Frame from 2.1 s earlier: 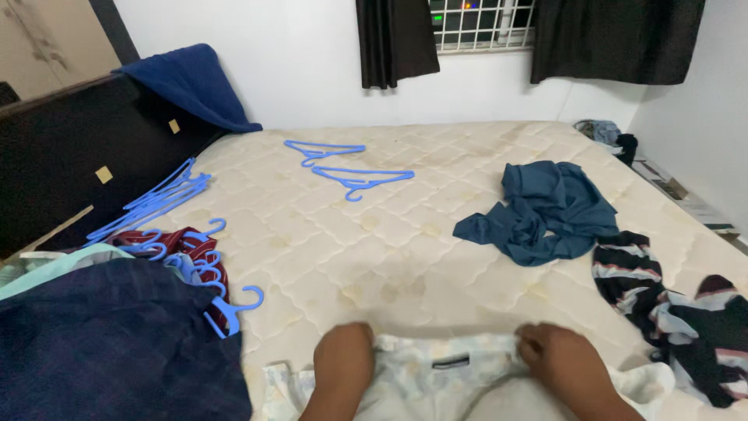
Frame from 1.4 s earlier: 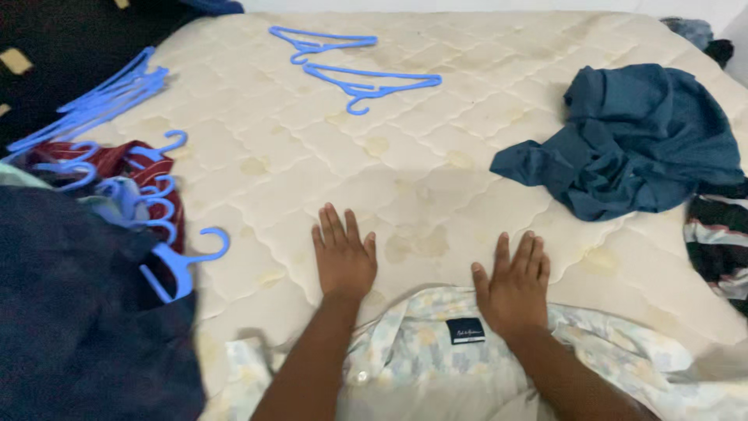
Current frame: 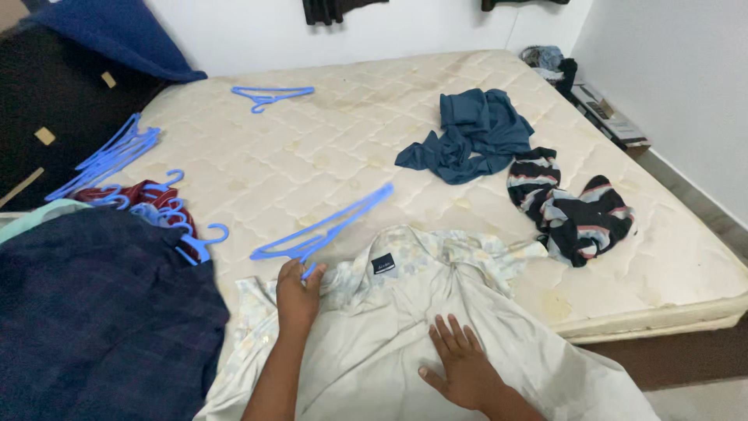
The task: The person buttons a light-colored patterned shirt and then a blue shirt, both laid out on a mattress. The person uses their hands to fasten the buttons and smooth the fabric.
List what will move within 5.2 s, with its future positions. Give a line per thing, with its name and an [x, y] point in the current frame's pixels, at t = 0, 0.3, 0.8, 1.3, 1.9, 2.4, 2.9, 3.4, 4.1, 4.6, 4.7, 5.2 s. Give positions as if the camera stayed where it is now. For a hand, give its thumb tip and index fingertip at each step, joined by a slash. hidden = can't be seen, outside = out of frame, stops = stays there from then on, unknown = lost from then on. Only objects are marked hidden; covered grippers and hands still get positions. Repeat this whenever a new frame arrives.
light floral patterned shirt: [403, 345] [403, 345] [403, 345] [416, 373] [424, 371] outside outside outside outside [414, 417] outside [404, 419]
blue plastic hanger: [318, 237] [333, 273] outside [469, 283] [460, 297] [424, 346] outside [421, 405] [392, 334] [366, 289] [372, 298] [380, 303]
left hand: [324, 269]/[311, 273] [347, 342]/[345, 340] [303, 343]/[335, 357] [385, 370]/[383, 351] [332, 286]/[326, 281] [408, 361]/[388, 341] [419, 414]/[422, 398] [388, 389]/[388, 373] [355, 323]/[343, 313] [345, 289]/[335, 278] [352, 297]/[343, 285] [368, 327]/[380, 315]
right hand: [423, 368]/[435, 327] [498, 333]/[458, 338] outside [504, 309]/[492, 316] [498, 311]/[491, 328] [456, 343]/[460, 361] [442, 386]/[420, 359] [473, 353]/[484, 343] [522, 330]/[521, 322] [414, 352]/[424, 336] [402, 369]/[405, 350] [426, 347]/[411, 333]

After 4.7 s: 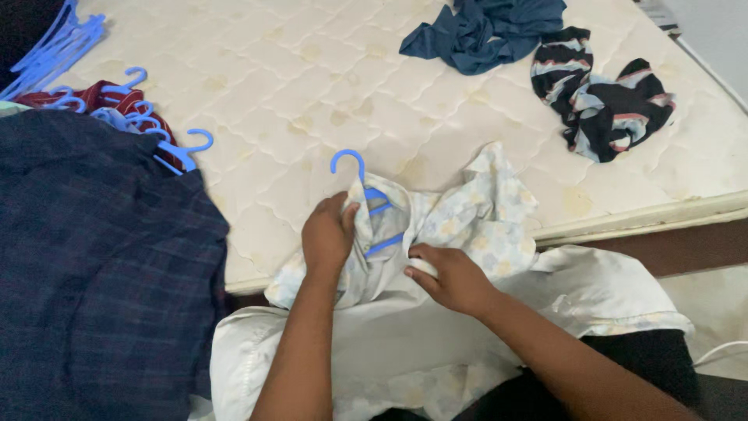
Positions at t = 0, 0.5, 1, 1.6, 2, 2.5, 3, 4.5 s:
light floral patterned shirt: [415, 318] [410, 314] [408, 316] [404, 310] stops
blue plastic hanger: [375, 203] [384, 209] [377, 220] stops
left hand: [354, 204]/[343, 192] [371, 234]/[383, 222] [371, 241]/[374, 236] [392, 250]/[393, 239] [388, 251]/[394, 244] [383, 252]/[387, 247] [389, 247]/[383, 227] [394, 248]/[394, 241]
right hand: [409, 270]/[411, 253] [432, 249]/[417, 236] [412, 270]/[401, 259] [408, 250]/[404, 241] [419, 261]/[398, 263] [415, 252]/[405, 250] [399, 255]/[400, 247] [406, 243]/[405, 242]

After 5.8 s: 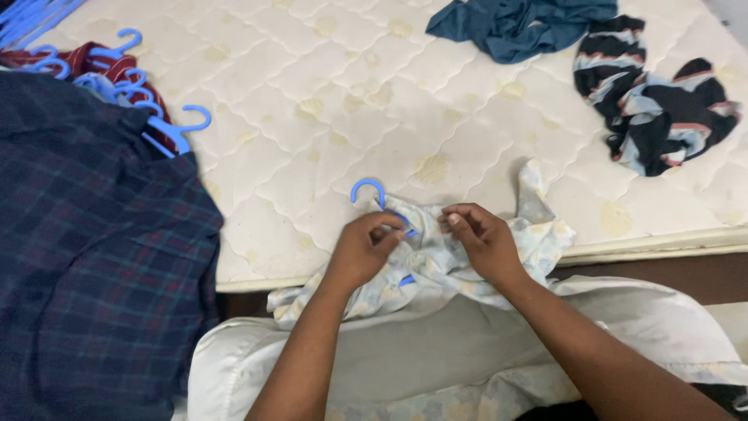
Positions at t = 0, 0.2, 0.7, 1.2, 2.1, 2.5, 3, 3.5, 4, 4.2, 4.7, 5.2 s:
light floral patterned shirt: [427, 322] [418, 319] [432, 190] [427, 195] [454, 231] [473, 281] [461, 282] [433, 233] [458, 270] [459, 281] [457, 246] [446, 234]
blue plastic hanger: [400, 225] [399, 219] [450, 33] [430, 89] [430, 89] [430, 89] [430, 89] [430, 89] [435, 140] [439, 146] [440, 128] [436, 127]
left hand: [399, 235]/[399, 227] [371, 207]/[370, 206] [360, 200]/[331, 172] [360, 194]/[357, 188] [211, 302]/[207, 310] [185, 355]/[184, 351] [454, 358]/[435, 349] [339, 248]/[321, 257] [300, 293]/[283, 295] [330, 254]/[317, 245] [336, 201]/[322, 165] [320, 189]/[308, 175]
right hand: [449, 222]/[442, 216] [428, 240]/[427, 201] [462, 63]/[454, 28] [450, 128]/[459, 89] [689, 272]/[683, 273] outside [525, 343]/[519, 337] [536, 233]/[566, 226] [625, 265]/[631, 263] [614, 248]/[624, 246] [542, 200]/[564, 150] [557, 163]/[572, 161]

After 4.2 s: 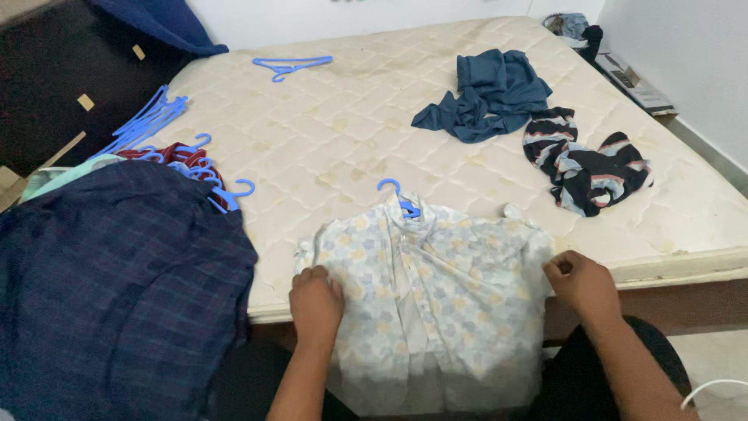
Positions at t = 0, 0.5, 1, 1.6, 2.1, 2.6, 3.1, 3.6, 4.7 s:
light floral patterned shirt: [430, 304] [430, 280] [422, 273] [424, 273] [428, 264] [426, 272] [425, 268] [429, 269] [428, 276]
left hand: [333, 285]/[324, 280] [339, 253]/[329, 227] [327, 244]/[319, 235] [350, 246]/[342, 222] [397, 247]/[398, 222] [407, 256]/[413, 234] [410, 253]/[405, 235] [409, 254]/[405, 240] [399, 294]/[396, 293]
right hand: [543, 274]/[553, 273] [487, 242]/[495, 206] [498, 218]/[511, 216] [473, 224]/[479, 210] [448, 215]/[443, 192] [442, 228]/[440, 219] [428, 234]/[426, 222] [430, 236]/[432, 225] [447, 323]/[455, 306]

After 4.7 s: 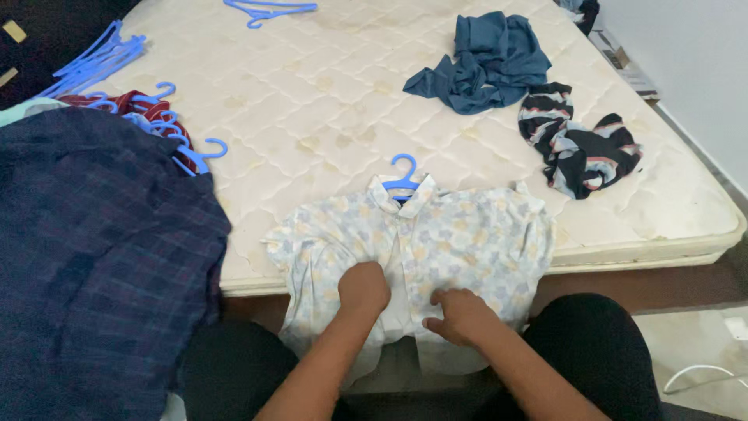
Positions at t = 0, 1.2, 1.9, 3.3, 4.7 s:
left hand: [379, 284]/[376, 282] [401, 264]/[397, 264] [403, 268]/[404, 269] [404, 265]/[403, 269] [400, 268]/[396, 266]
right hand: [428, 317]/[437, 299] [411, 265]/[414, 259] [409, 270]/[412, 267] [407, 274]/[411, 262] [410, 269]/[412, 263]

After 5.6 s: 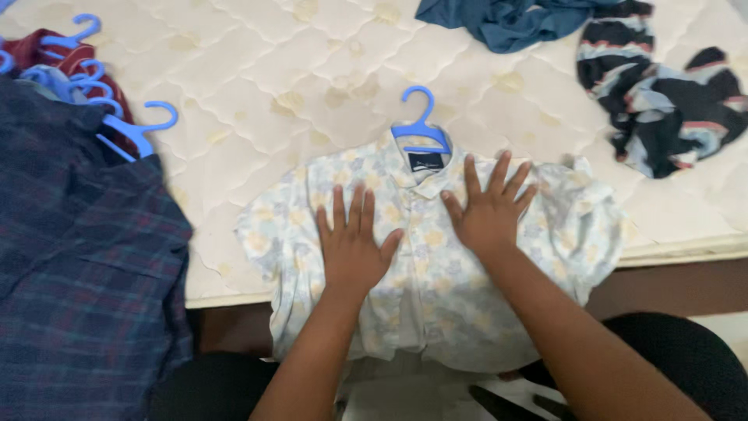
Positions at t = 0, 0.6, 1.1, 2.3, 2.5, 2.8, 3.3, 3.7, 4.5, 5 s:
light floral patterned shirt: [423, 251] [419, 202] [412, 179] [428, 224] [437, 229] [433, 227] [426, 223] [428, 218] [437, 234] [422, 207]
blue plastic hanger: [420, 132] [393, 51] [391, 29] [403, 53] stops
left hand: [398, 230]/[364, 190] [384, 110]/[349, 63] [381, 84]/[346, 39] [299, 292]/[292, 290] [284, 282]/[285, 280] [262, 298]/[242, 299] [377, 323]/[377, 320] [395, 322]/[397, 319] [410, 300]/[407, 282] [392, 199]/[390, 189]
right hand: [442, 196]/[468, 158] [422, 103]/[442, 57] [418, 81]/[443, 38] [554, 274]/[576, 265] [578, 252]/[589, 249] [602, 258]/[621, 245] [487, 325]/[495, 319] [462, 330]/[482, 326] [434, 323]/[436, 320] [435, 193]/[442, 189]

